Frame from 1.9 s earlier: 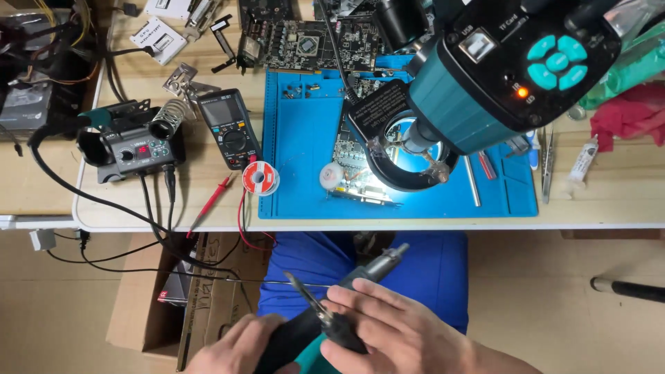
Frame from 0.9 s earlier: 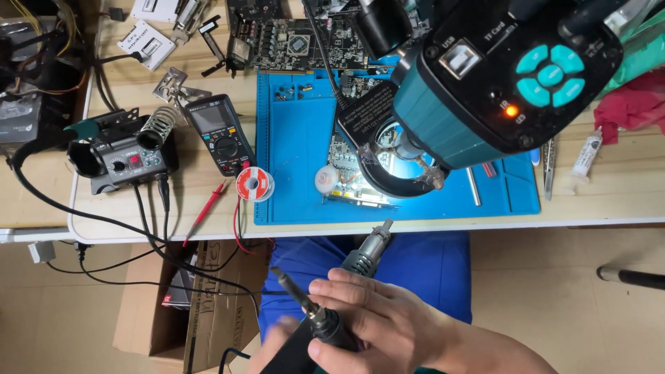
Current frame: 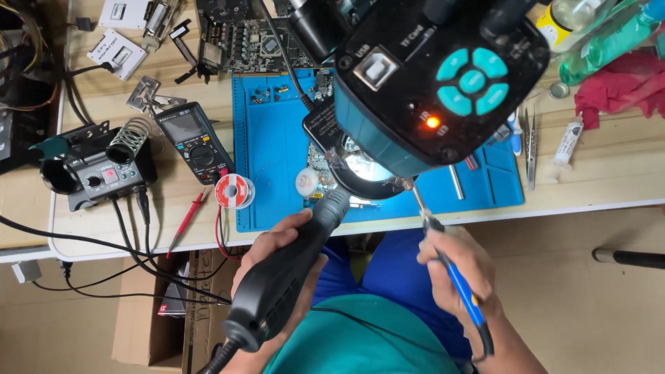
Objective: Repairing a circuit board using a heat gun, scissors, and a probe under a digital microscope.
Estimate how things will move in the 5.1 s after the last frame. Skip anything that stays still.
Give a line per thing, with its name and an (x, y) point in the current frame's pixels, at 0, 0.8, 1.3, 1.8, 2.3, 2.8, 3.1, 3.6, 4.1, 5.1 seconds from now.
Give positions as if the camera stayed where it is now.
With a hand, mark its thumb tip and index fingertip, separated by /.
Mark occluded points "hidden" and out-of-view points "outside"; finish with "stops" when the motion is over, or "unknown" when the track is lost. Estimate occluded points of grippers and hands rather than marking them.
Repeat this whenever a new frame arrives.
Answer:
black heat gun: (286, 268) (301, 255) (302, 242) (307, 240) (305, 238) stops
blue soldering iron: (453, 272) (455, 198) (449, 194) (449, 196) (447, 195) (448, 187) (445, 186) (444, 186) (449, 186) (446, 193)
left hand: (322, 261)/(296, 239) (337, 243)/(308, 214) (337, 238)/(316, 208) (341, 241)/(313, 216) (338, 240)/(310, 208) (337, 238)/(311, 200) (333, 241)/(308, 208) (334, 241)/(307, 206) (336, 239)/(307, 209) (336, 239)/(307, 202)
right hand: (434, 267)/(433, 236) (422, 183)/(417, 182) (418, 179)/(413, 182) (415, 182)/(411, 188) (416, 182)/(412, 187) (420, 175)/(415, 183) (420, 177)/(418, 185) (420, 177)/(423, 192) (422, 176)/(418, 185) (419, 182)/(418, 188)

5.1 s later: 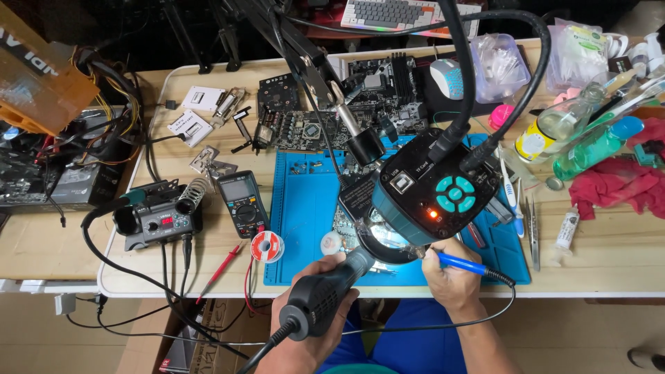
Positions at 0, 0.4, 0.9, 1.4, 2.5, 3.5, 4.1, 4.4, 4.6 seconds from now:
black heat gun: (324, 290) (316, 281) (313, 263) (314, 257) (313, 255) (310, 256) (304, 258) (307, 256) (308, 255)
left hand: (355, 295)/(332, 259) (344, 284)/(328, 253) (338, 269)/(327, 242) (341, 264)/(330, 242) (342, 263)/(331, 240) (338, 262)/(330, 240) stops

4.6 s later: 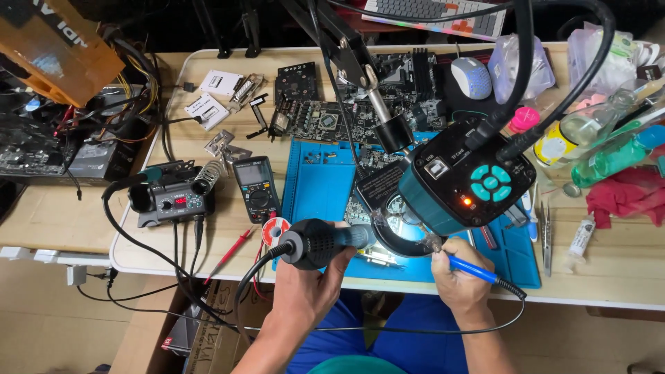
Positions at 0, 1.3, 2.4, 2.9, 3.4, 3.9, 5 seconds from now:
black heat gun: (322, 240) (301, 250) (33, 370) (30, 251) (130, 212) (141, 214) (141, 214)
blue soldering iron: (468, 267) (467, 265) (477, 267) (481, 266) (481, 266) (477, 268) (465, 272)
left hand: (348, 249)/(343, 229) (326, 258)/(323, 234) outside outside/(15, 264) (115, 215)/(128, 215) (110, 262)/(155, 251) (382, 235)/(375, 244)
right hand: (439, 251)/(440, 256) (439, 248)/(438, 254) (445, 247)/(441, 258) (450, 244)/(446, 250) (451, 244)/(448, 250) (448, 248)/(446, 255) (437, 253)/(440, 256)

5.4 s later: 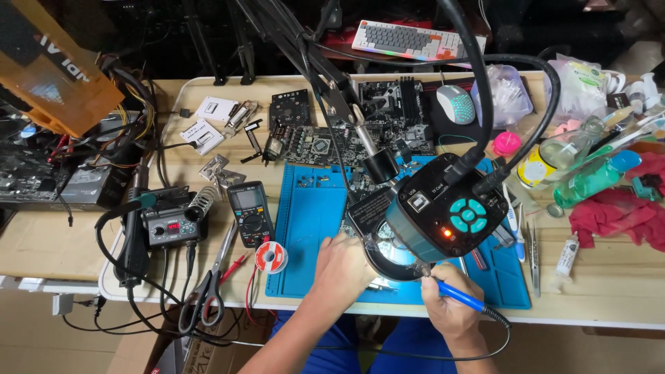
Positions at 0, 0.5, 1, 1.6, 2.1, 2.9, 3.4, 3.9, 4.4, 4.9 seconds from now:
blue soldering iron: (454, 293) (456, 292) (456, 291) (457, 293) (458, 294) (468, 295) (465, 296) stops
left hand: (378, 256)/(366, 269) (379, 253)/(365, 260) (373, 246)/(365, 251) (353, 251)/(353, 259) (369, 255)/(354, 267) (352, 253)/(353, 264) (350, 250)/(355, 255) (350, 251)/(355, 255) (351, 254)/(357, 256) (333, 244)/(335, 241)
right hand: (428, 277)/(429, 278) (428, 276)/(430, 277) (432, 274)/(428, 278) (430, 276)/(430, 280) (432, 276)/(430, 278) (442, 276)/(439, 267) (441, 277)/(439, 267) (438, 278)/(438, 268) stops

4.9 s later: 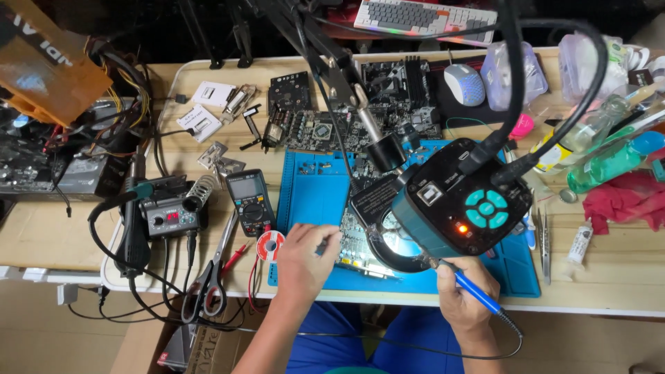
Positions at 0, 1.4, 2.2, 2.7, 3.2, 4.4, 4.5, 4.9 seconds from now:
blue soldering iron: (471, 288) (468, 283) (463, 280) (465, 281) (447, 278) stops
black-handled scissors: (213, 270) (213, 270) (213, 270) (213, 270) (215, 265) (219, 301) (257, 330) (359, 353)
left hand: (337, 234)/(339, 231) (314, 248)/(316, 254) (308, 272)/(306, 264) (267, 290)/(275, 270) (209, 286)/(207, 279) (202, 328)/(203, 298) (233, 362)/(235, 327) (311, 371)/(325, 340)
right hand: (444, 268)/(444, 262) (467, 284)/(464, 273) (452, 278)/(469, 278) (453, 283)/(474, 272) (426, 314)/(433, 304) outside/(331, 373) outside/(315, 366) outside

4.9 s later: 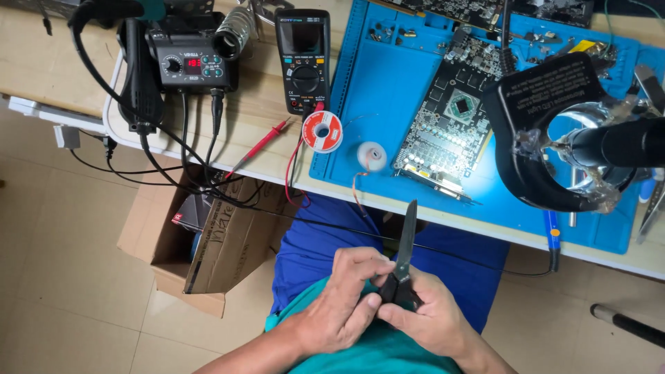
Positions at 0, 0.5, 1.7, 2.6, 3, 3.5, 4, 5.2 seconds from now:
black-handled scissors: (401, 272) (425, 290) (441, 286) (425, 247) (415, 237) (413, 236) (442, 268) outside
white spool of desoldering wick: (371, 157) (371, 157) (374, 156) (381, 168) (379, 168) (379, 169) (378, 176) (376, 184)
left hand: (373, 298)/(389, 265) (353, 207)/(370, 208) (399, 198)/(398, 194) (401, 194)/(402, 204) (398, 199)/(402, 209) (401, 201)/(405, 211) (399, 213)/(396, 217) (413, 134)/(421, 138)
right hand: (379, 306)/(381, 297) (418, 303)/(400, 296) (432, 299)/(420, 264) (417, 293)/(407, 241) (408, 281)/(401, 228) (402, 276)/(400, 228) (422, 300)/(435, 255) outside

